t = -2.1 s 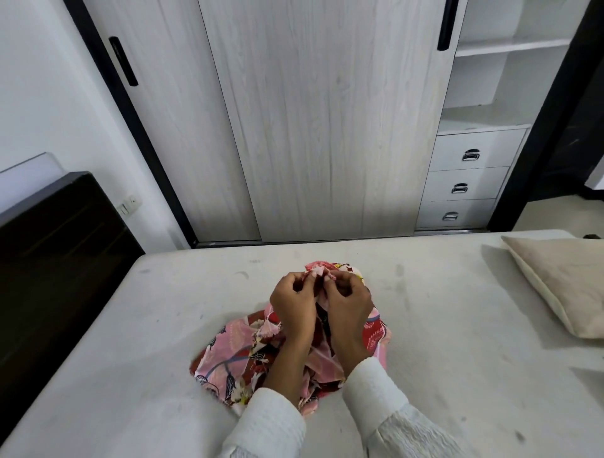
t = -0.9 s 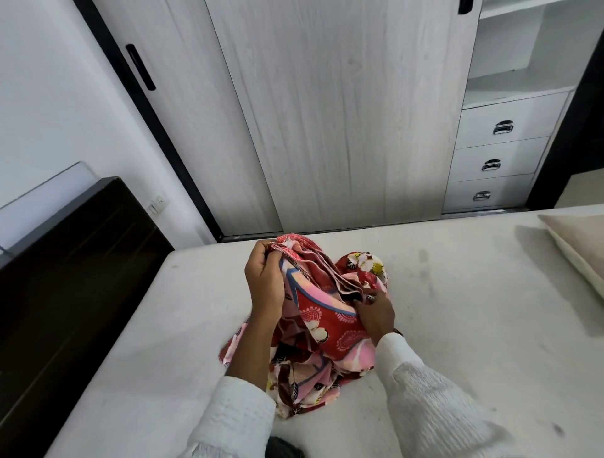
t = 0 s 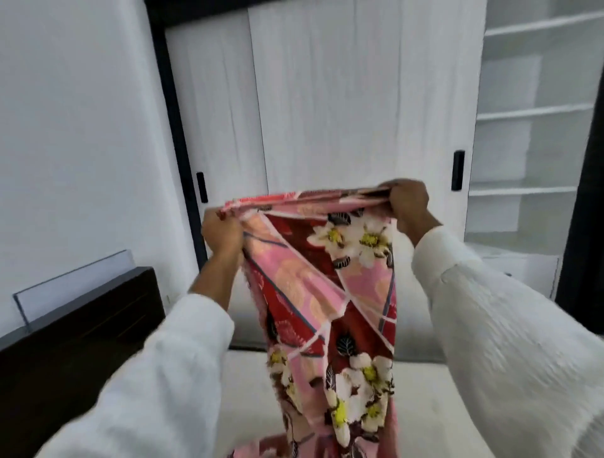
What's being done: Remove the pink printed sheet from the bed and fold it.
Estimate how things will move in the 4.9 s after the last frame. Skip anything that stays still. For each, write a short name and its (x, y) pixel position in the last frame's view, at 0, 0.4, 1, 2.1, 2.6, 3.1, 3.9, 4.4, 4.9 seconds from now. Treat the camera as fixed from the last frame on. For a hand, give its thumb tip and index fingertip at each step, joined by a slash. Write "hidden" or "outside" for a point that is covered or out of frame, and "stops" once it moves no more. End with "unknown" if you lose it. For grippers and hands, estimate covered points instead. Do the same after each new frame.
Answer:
pink floral printed sheet: (326, 316) (324, 220) (325, 214) (364, 299) (398, 310) (418, 319) (416, 324) (416, 321) (429, 330)
left hand: (227, 215)/(228, 210) (209, 85)/(210, 93) (244, 73)/(251, 63) (310, 275)/(308, 286) (337, 313)/(332, 310) (370, 320)/(368, 311) (348, 320)/(338, 321) (346, 311)/(345, 311) (450, 386)/(422, 363)
right hand: (392, 196)/(377, 189) (403, 67)/(395, 59) (444, 77)/(449, 78) (330, 138)/(316, 136) (386, 144)/(373, 144) (399, 144)/(385, 144) (405, 147)/(393, 145) (407, 150)/(394, 149) (422, 167)/(406, 170)

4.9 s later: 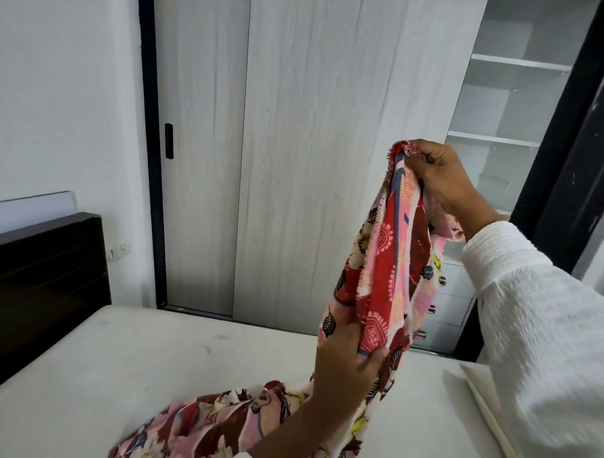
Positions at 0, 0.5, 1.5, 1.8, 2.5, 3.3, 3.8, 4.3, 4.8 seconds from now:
pink floral printed sheet: (382, 302) (381, 298) (354, 259) (346, 269) (368, 280) (289, 361) (292, 324) (319, 261) (327, 203)
left hand: (390, 351)/(370, 331) (357, 294)/(353, 293) (303, 255)/(303, 260) (286, 234)/(288, 239) (338, 268)/(327, 265) (283, 252)/(296, 268) (275, 203)/(290, 211) (270, 86)/(314, 108) (250, 17)/(272, 40)
right hand: (403, 159)/(391, 157) (422, 138)/(416, 134) (439, 129)/(431, 122) (439, 140)/(435, 133) (445, 116)/(434, 109) (342, 241)/(335, 247) (374, 264)/(338, 271) (416, 175)/(362, 175) (444, 28)/(421, 27)

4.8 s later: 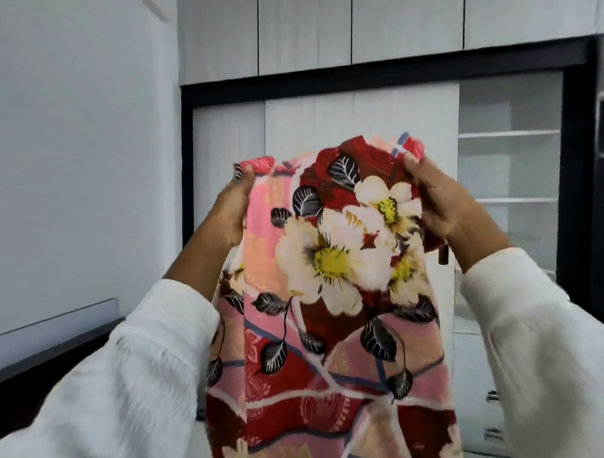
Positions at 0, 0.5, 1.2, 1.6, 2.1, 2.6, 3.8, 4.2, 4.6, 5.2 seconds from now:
pink floral printed sheet: (332, 302) (328, 329) (312, 333) (334, 344) (342, 341) (327, 336) (340, 345) (333, 338) (333, 354) (329, 409)
left hand: (253, 167)/(272, 179) (275, 200)/(278, 213) (247, 186)/(252, 190) (212, 245)/(219, 254) (261, 312)/(271, 323) (251, 292)/(262, 302) (295, 309)/(308, 314) (270, 287)/(274, 300) (301, 309)/(306, 315) (289, 297)/(302, 310)
right hand: (401, 157)/(387, 152) (371, 239)/(367, 238) (360, 223)/(371, 222) (359, 203)/(354, 186) (359, 196)/(355, 184) (365, 199)/(361, 188) (358, 253)/(364, 205) (351, 254)/(356, 192) (348, 261)/(352, 212) (390, 308)/(350, 316)

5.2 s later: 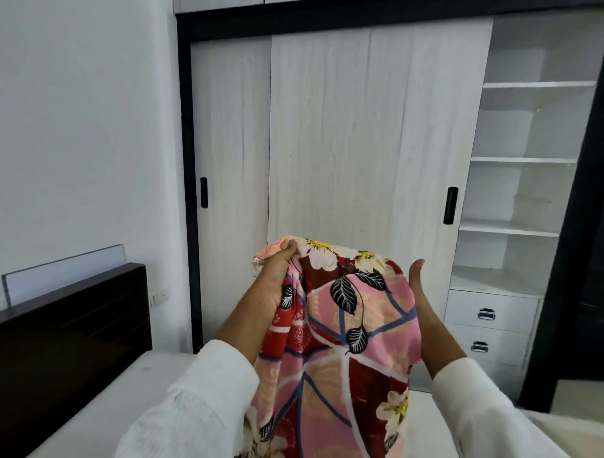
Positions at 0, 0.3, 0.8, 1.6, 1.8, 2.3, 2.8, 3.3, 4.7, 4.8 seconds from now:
pink floral printed sheet: (335, 345) (334, 336) (345, 353) (353, 323) (356, 330) (341, 325) (314, 353) (335, 328) outside outside
left hand: (299, 241)/(311, 254) (293, 220)/(301, 230) (279, 276)/(311, 302) (297, 245)/(320, 249) (309, 235)/(337, 253) (307, 206)/(312, 215) (281, 249)/(287, 252) (299, 234)/(302, 230) outside outside
right hand: (402, 253)/(359, 263) (380, 238)/(401, 217) (361, 254)/(393, 220) (381, 228)/(371, 215) (392, 222)/(385, 212) (389, 221)/(393, 206) (373, 277)/(371, 257) (385, 240)/(380, 230) outside outside

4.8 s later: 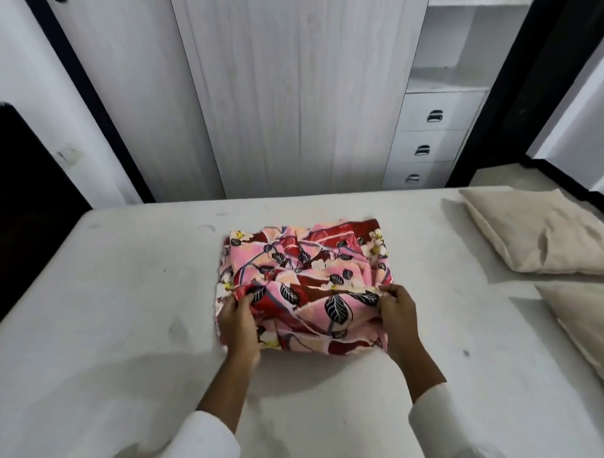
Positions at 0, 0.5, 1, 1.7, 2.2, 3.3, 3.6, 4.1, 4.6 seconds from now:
pink floral printed sheet: (307, 286) (308, 261) (308, 271) (308, 268) (304, 186) (311, 258) (310, 266) (309, 269) (314, 272)
left hand: (253, 294)/(256, 291) (253, 232)/(237, 237) (264, 260)/(226, 267) (288, 240)/(277, 253) (275, 197)/(273, 198) (272, 242)/(272, 248) (265, 247)/(271, 252) (268, 244)/(269, 238) (324, 257)/(314, 249)
right hand: (382, 302)/(376, 290) (352, 220)/(362, 218) (342, 243)/(378, 250) (325, 233)/(330, 247) (331, 182)/(334, 188) (352, 245)/(353, 246) (354, 238)/(349, 241) (349, 249)/(349, 250) (352, 245)/(355, 238)

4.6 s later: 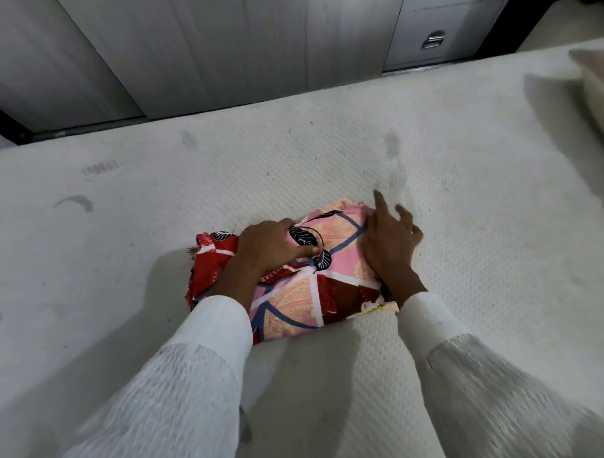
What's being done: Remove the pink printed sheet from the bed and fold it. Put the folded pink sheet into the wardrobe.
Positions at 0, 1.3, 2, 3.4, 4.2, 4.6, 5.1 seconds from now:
pink floral printed sheet: (304, 274) hidden hidden hidden outside outside outside

